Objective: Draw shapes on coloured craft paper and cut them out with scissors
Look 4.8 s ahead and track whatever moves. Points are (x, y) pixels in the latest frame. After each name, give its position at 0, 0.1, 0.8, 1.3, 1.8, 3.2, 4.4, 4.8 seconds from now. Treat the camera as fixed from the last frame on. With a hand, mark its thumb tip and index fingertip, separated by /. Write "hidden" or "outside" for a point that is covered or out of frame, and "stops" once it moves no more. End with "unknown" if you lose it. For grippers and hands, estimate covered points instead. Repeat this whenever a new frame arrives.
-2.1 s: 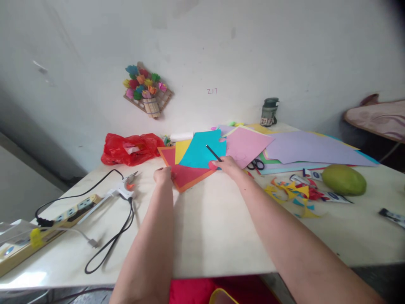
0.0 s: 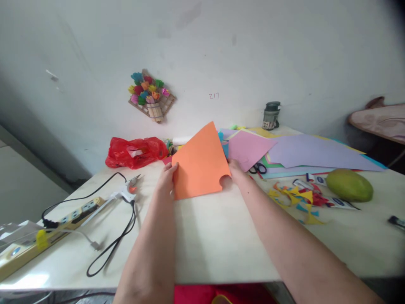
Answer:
black pencil: (224, 154) (224, 154) (234, 150) (236, 143) (212, 157) (207, 165) (221, 159) (217, 162)
small red paper circle: hidden hidden (226, 158) (226, 151) (208, 169) (211, 179) stops
left hand: (180, 163)/(177, 164) (181, 165)/(177, 168) (181, 165)/(178, 166) (180, 165)/(173, 161) (208, 178)/(203, 167) (207, 178)/(202, 169) (208, 180)/(204, 169) (206, 180)/(204, 172)
right hand: (220, 163)/(218, 164) (219, 163)/(218, 164) (227, 155)/(227, 160) (229, 148)/(229, 152) (209, 166)/(212, 168) (210, 176)/(209, 175) (208, 161)/(207, 167) (205, 167)/(206, 173)

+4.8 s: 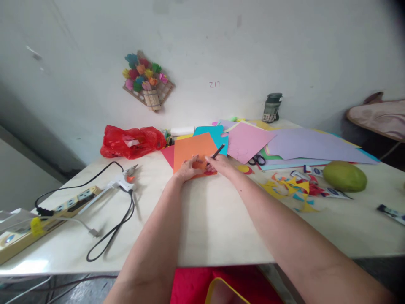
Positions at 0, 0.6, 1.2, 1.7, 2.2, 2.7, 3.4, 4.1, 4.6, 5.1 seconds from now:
left hand: (204, 170)/(202, 163) (209, 173)/(203, 166) (212, 172)/(206, 170) stops

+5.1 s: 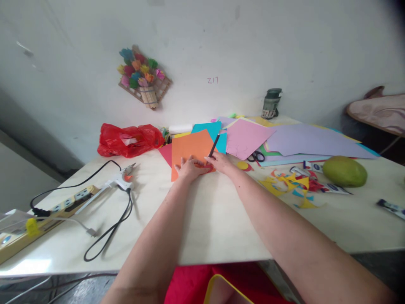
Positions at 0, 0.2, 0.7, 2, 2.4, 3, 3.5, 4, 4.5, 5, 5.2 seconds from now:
right hand: (205, 158)/(206, 159) (206, 158)/(205, 159) (207, 158)/(206, 159) (209, 157)/(209, 159) (210, 158)/(210, 159) (211, 159)/(211, 161) (211, 160)/(211, 163) stops

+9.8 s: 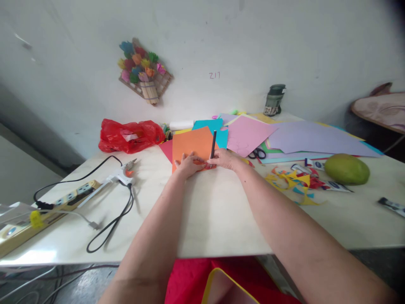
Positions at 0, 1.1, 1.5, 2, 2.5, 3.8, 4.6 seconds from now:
right hand: (209, 162)/(209, 164) (202, 160)/(204, 161) stops

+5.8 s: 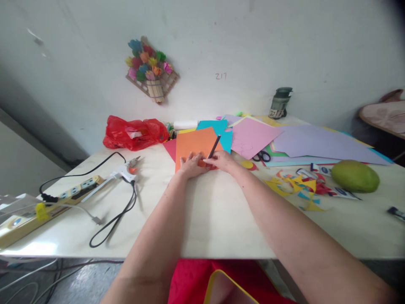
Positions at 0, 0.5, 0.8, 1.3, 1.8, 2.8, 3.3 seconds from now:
black pencil: (214, 148) (214, 148) (215, 146) (216, 146) (217, 146) (220, 146) (225, 143)
right hand: (204, 161)/(207, 161) (204, 160)/(207, 161) (204, 159)/(207, 160) (206, 158)/(208, 160) (206, 157)/(209, 159) (210, 156)/(212, 159) (213, 151)/(214, 155)

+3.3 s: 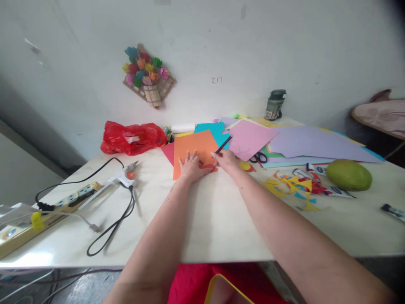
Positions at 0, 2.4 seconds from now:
black pencil: (223, 145) (211, 150)
right hand: (211, 153)/(212, 157) (198, 160)/(200, 163)

